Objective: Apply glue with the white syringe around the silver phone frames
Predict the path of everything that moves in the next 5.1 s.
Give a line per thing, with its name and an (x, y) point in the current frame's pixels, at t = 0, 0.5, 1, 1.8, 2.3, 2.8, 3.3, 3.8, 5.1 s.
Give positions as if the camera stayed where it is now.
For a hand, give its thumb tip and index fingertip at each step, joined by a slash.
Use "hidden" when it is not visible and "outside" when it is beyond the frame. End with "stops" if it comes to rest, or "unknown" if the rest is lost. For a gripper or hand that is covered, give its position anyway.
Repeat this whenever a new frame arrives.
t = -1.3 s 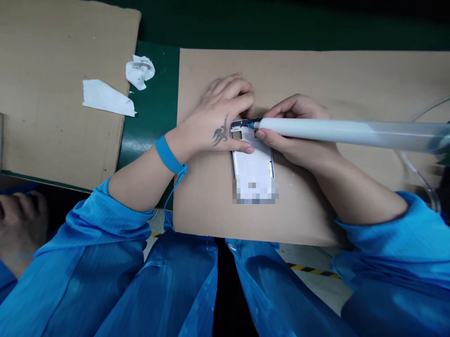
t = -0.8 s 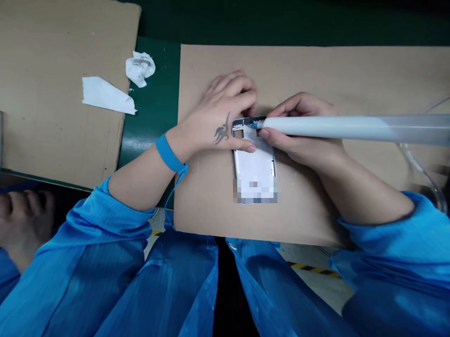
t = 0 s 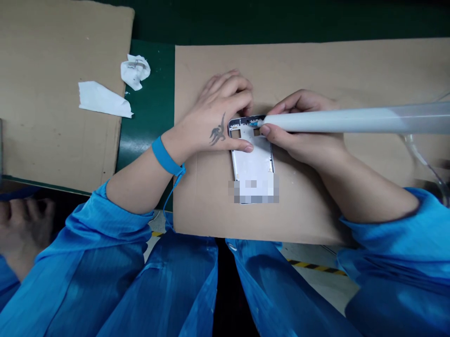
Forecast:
white glue syringe: (355, 121) (360, 121) (353, 120) (348, 121) (383, 122) (356, 124) (261, 64) (213, 16) (287, 140)
silver phone frame: (252, 159) (252, 159) (249, 159) (250, 161) (248, 163) (284, 53) hidden hidden hidden
silver phone frame: hidden hidden hidden hidden hidden outside outside outside (296, 118)
left hand: (252, 147)/(264, 120) (254, 146)/(261, 121) (254, 149)/(254, 125) (251, 146)/(270, 120) (260, 122)/(248, 102) (222, 97)/(225, 69) (234, 112)/(226, 78) (237, 118)/(229, 86) (227, 98)/(221, 69)
right hand: (253, 127)/(270, 122) (252, 130)/(269, 121) (252, 125)/(274, 119) (252, 128)/(267, 117) (296, 111)/(299, 104) (322, 91)/(354, 39) (234, 46)/(245, 18) (204, 40)/outside (278, 139)/(284, 94)

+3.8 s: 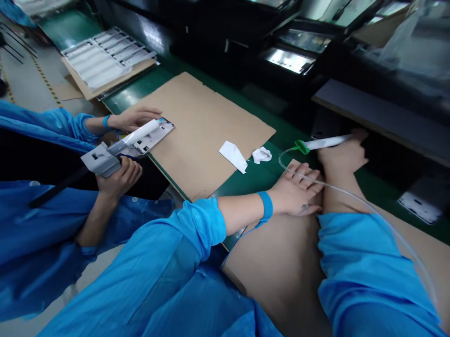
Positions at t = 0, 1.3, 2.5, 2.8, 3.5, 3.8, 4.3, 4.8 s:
white glue syringe: (327, 142) (361, 256) outside (446, 298) outside outside outside outside
silver phone frame: (326, 124) (408, 252) (333, 236) (343, 254) (362, 251) (366, 254) (359, 253) (362, 251)
left hand: (315, 207)/(318, 183) (320, 192)/(325, 174) (314, 216)/(340, 197) (327, 221)/(334, 196) (335, 233)/(327, 208) (333, 235)/(324, 210) (325, 236)/(323, 214) (326, 234)/(327, 214)
right hand: (313, 148)/(352, 134) (353, 249)/(373, 220) outside/(404, 232) (416, 241)/(406, 224) (414, 240)/(391, 236) (404, 238)/(381, 233) (367, 232)/(360, 226) (346, 225)/(352, 225)

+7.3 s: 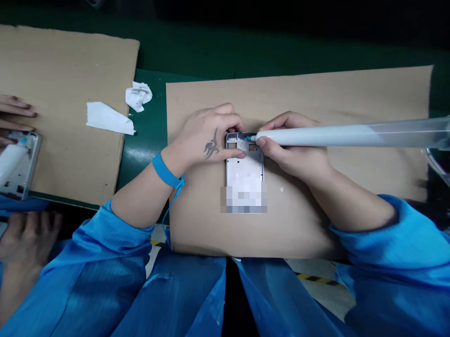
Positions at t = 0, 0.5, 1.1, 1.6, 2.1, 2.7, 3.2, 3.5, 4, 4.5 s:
white glue syringe: (348, 136) (350, 133) (346, 131) (349, 132) (348, 134) (355, 133) (314, 178) (336, 118) (272, 151) (212, 75)
silver phone frame: (245, 172) (245, 172) (245, 172) (246, 172) (245, 173) (246, 172) (243, 173) (256, 91) (354, 5) (354, 5)
left hand: (243, 156)/(240, 136) (245, 157)/(240, 137) (248, 158)/(241, 138) (248, 158)/(240, 137) (247, 159)/(240, 137) (249, 160)/(239, 137) (225, 114)/(220, 90) (218, 116)/(218, 92) (233, 136)/(217, 91) (243, 161)/(240, 110)
right hand: (250, 139)/(260, 136) (251, 138)/(266, 136) (251, 140)/(267, 135) (252, 135)/(267, 133) (252, 135)/(264, 133) (251, 134)/(265, 133) (253, 158)/(250, 131) (298, 87)/(312, 64) (250, 124)/(254, 104) (192, 67)/(190, 27)

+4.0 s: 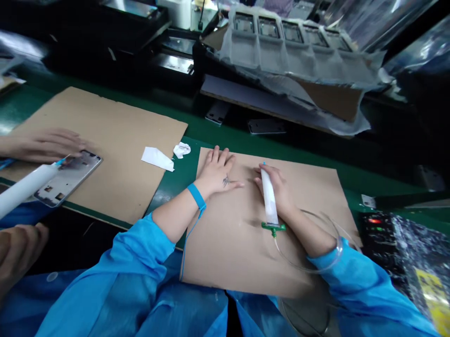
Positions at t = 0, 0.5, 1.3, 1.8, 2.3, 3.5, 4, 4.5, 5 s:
white glue syringe: (269, 198) (231, 147) (260, 157) (288, 230) (298, 221) (304, 203) stops
silver phone frame: (218, 112) (218, 112) (240, 140) (258, 199) (265, 206) (255, 204) stops
left hand: (242, 184)/(233, 155) (249, 203)/(247, 169) (242, 189)/(244, 170) (228, 171)/(245, 157) (251, 203)/(256, 175) (251, 202)/(250, 187) stops
right hand: (255, 179)/(257, 167) (220, 140)/(223, 124) (249, 151)/(259, 136) (272, 210)/(268, 198) (276, 200)/(271, 181) (257, 192)/(260, 187) (256, 192)/(260, 187) (257, 193)/(260, 189) (257, 192)/(262, 190)

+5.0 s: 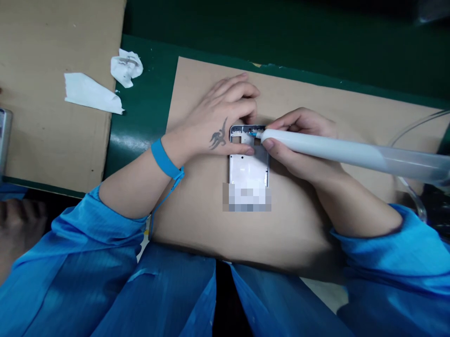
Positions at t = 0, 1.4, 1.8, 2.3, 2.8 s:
white glue syringe: (352, 154) (350, 146) (346, 148) (349, 146) (328, 176)
silver phone frame: (249, 167) (250, 167) (250, 167) (250, 167) (263, 152)
left hand: (250, 155)/(250, 132) (252, 155)/(256, 132) (254, 157)/(253, 131) (254, 156)/(251, 132) (241, 101)/(237, 75)
right hand: (259, 140)/(269, 136) (264, 133)/(275, 130) (261, 135)/(271, 130) (260, 134)/(274, 128) (284, 144)/(290, 109)

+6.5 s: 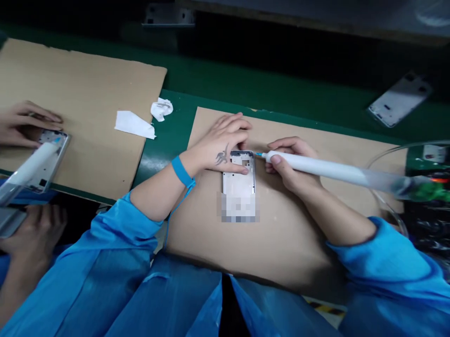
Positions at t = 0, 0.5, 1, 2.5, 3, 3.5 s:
white glue syringe: (341, 172) (288, 171) (275, 169) (283, 170) (283, 167) (282, 164)
silver phone frame: (239, 184) (242, 197) (240, 198) (242, 193) (245, 195) (247, 194)
left hand: (244, 176)/(239, 153) (245, 175)/(241, 157) (247, 175)/(240, 159) (245, 174)/(243, 157) (213, 99)/(222, 111) (235, 142)/(249, 144)
right hand: (266, 156)/(267, 150) (256, 174)/(265, 161) (255, 176)/(264, 165) (245, 169)/(259, 160) unknown

